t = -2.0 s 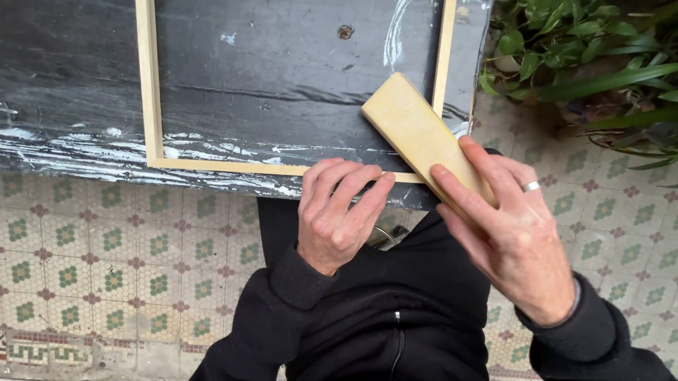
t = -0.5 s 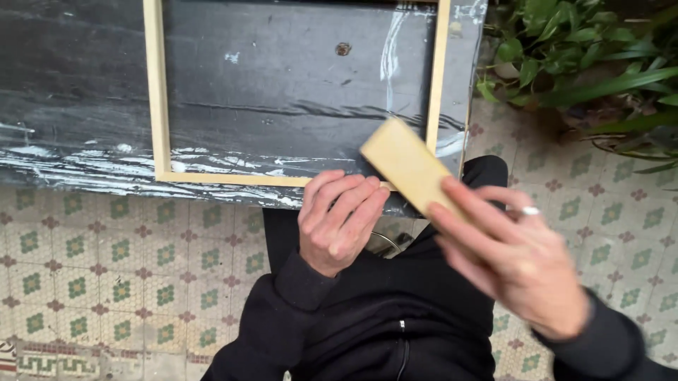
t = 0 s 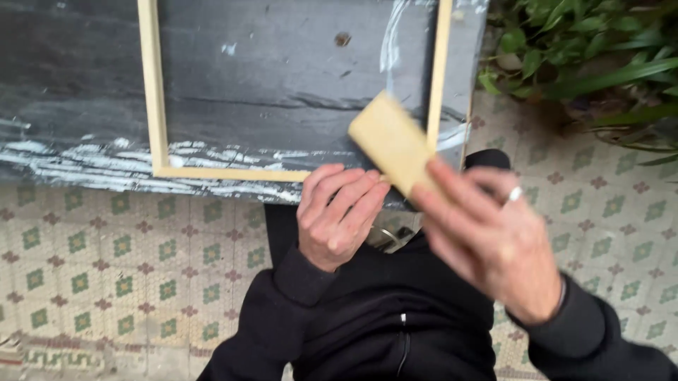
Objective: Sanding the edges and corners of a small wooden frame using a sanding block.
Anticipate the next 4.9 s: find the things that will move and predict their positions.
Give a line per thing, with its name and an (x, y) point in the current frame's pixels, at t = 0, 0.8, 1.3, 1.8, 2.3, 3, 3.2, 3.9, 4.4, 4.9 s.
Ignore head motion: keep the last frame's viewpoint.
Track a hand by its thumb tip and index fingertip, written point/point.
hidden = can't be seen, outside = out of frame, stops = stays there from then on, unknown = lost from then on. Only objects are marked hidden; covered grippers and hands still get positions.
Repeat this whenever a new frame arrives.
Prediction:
long yellowish sanding block: (424, 177) (441, 158) (463, 163) (461, 183) (440, 191) (443, 151) (458, 167) (429, 182) (435, 166) (441, 172)
right hand: (449, 229)/(439, 192) (447, 221)/(441, 180) (450, 220)/(444, 180) (451, 221)/(444, 181) (447, 222)/(440, 181) (443, 216)/(438, 174) (444, 219)/(437, 175) (436, 220)/(437, 180) (443, 216)/(443, 176) (444, 214)/(440, 174)

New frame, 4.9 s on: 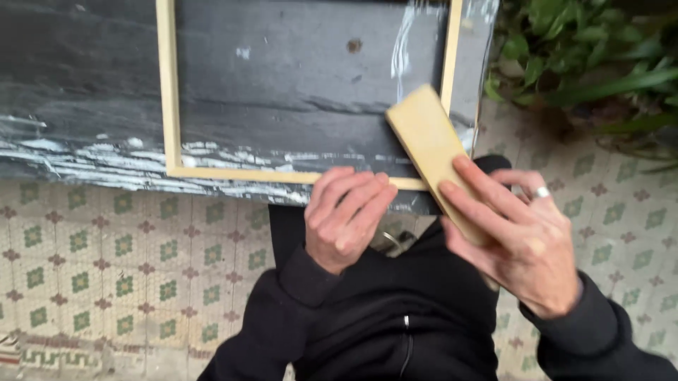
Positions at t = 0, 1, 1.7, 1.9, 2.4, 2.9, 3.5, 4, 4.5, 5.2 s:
light wooden rectangular frame: (307, 85) (310, 75) (312, 86) (313, 85) (318, 79) (319, 95) (320, 92) (314, 90) stops
long yellowish sanding block: (453, 180) (455, 165) (463, 180) (441, 188) (455, 156) (482, 186) (483, 181) (447, 205) (452, 161) (440, 194)
right hand: (455, 222)/(453, 182) (459, 214)/(452, 177) (462, 218)/(456, 178) (454, 231)/(448, 188) (452, 221)/(448, 177) (465, 230)/(458, 187) (465, 230)/(458, 187) (464, 235)/(457, 197) (455, 221)/(450, 182) (461, 237)/(452, 201)

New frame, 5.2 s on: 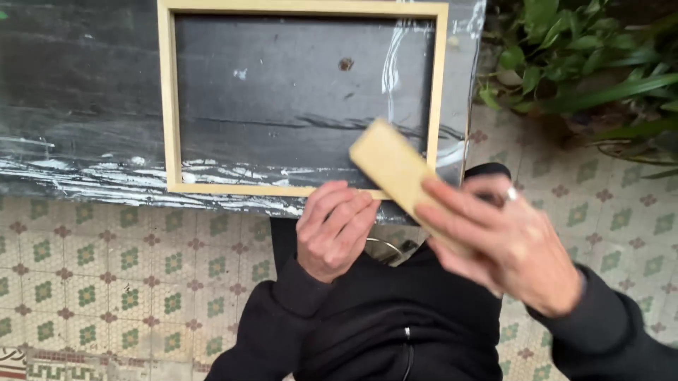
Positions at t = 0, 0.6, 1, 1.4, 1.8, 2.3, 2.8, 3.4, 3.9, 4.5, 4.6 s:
long yellowish sanding block: (430, 199) (426, 199) (458, 207) (459, 169) (431, 194) (467, 176) (453, 209) (455, 216) (440, 194) (589, 235) (581, 235)
left hand: (375, 205)/(375, 202) (377, 206)/(376, 205) (378, 206)/(376, 207) (379, 208)/(377, 210) (377, 209)/(376, 209) (377, 210)/(375, 209) (377, 205)/(375, 205) (377, 207)/(375, 207) (370, 205)/(369, 208) (395, 232)/(401, 216) (402, 232)/(405, 214)
right hand: (453, 242)/(442, 206) (453, 242)/(438, 205) (473, 242)/(459, 209) (459, 224)/(449, 188) (451, 241)/(440, 205) (462, 234)/(450, 196) (472, 242)/(459, 206) (476, 248)/(461, 212) (460, 243)/(444, 203) (582, 273)/(594, 262) (577, 270)/(590, 254)

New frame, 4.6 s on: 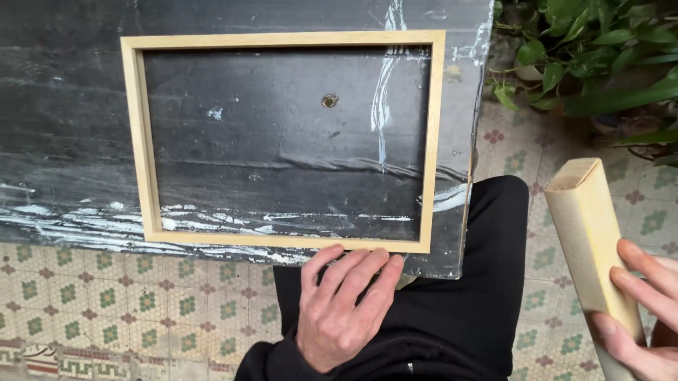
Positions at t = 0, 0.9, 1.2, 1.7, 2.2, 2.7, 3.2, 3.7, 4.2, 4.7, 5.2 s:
light wooden rectangular frame: (285, 141) (299, 102) (295, 110) (288, 112) (294, 115) (287, 108) (290, 110) (289, 113) (293, 115) (289, 106) (290, 107)
long yellowish sanding block: (601, 272) (561, 256) (466, 221) (409, 226) (446, 208) (450, 242) (423, 253) (419, 216) (451, 238) (435, 259) (409, 224)
left hand: (392, 276)/(394, 259) (313, 274)/(333, 240) (345, 274)/(366, 243) (349, 263)/(361, 246) stops
right hand: (594, 309)/(610, 297) (583, 294)/(580, 225) (474, 287)/(467, 237) (427, 282)/(406, 237) (447, 263)/(429, 220) (458, 279)/(440, 242) (441, 288)/(422, 251) (429, 276)/(414, 232) (450, 276)/(435, 235) (448, 293)/(429, 255) (431, 280)/(410, 240)

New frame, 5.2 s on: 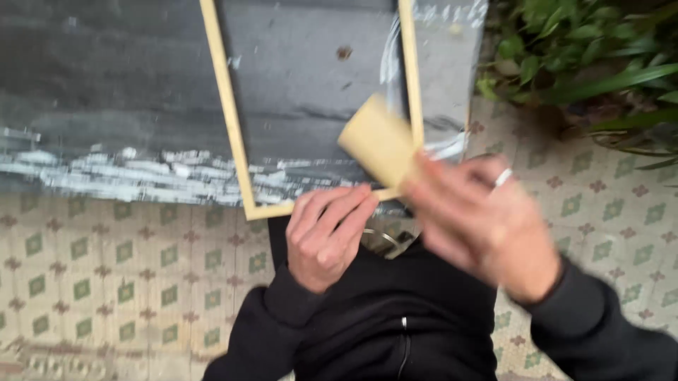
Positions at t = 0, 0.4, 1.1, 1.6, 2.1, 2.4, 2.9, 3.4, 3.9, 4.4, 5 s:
long yellowish sanding block: (415, 177) (434, 209) (451, 182) (430, 207) (417, 182) (417, 189) (447, 169) (455, 192) (443, 206) (423, 179) (427, 168)
right hand: (434, 228)/(418, 188) (442, 241)/(427, 201) (446, 221)/(437, 179) (438, 241)/(424, 199) (436, 229)/(419, 188) (438, 232)/(418, 191) (451, 216)/(435, 179) (463, 226)/(444, 185) (457, 249)/(439, 211) (441, 228)/(424, 189) (439, 218)/(428, 177)

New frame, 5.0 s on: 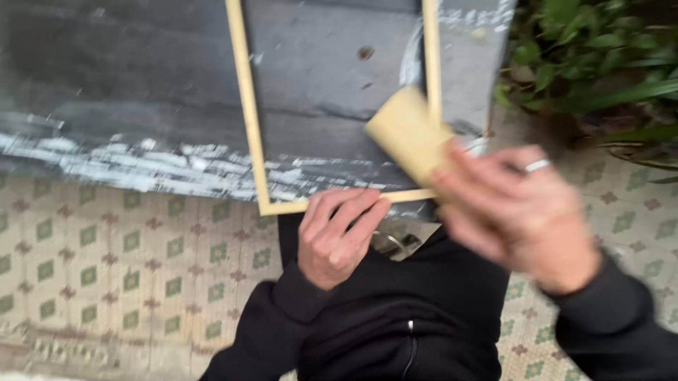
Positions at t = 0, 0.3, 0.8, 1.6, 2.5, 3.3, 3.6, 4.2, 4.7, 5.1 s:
long yellowish sanding block: (445, 168) (435, 184) (476, 172) (455, 209) (439, 210) (478, 189) (482, 191) (456, 172) (470, 176) (435, 185)
right hand: (454, 219)/(446, 177) (454, 229)/(440, 186) (470, 217)/(464, 177) (465, 238)/(449, 199) (452, 245)/(438, 207) (483, 225)/(476, 184) (487, 232)/(481, 191) (463, 221)/(450, 179) (468, 216)/(457, 178) (456, 225)/(440, 186)

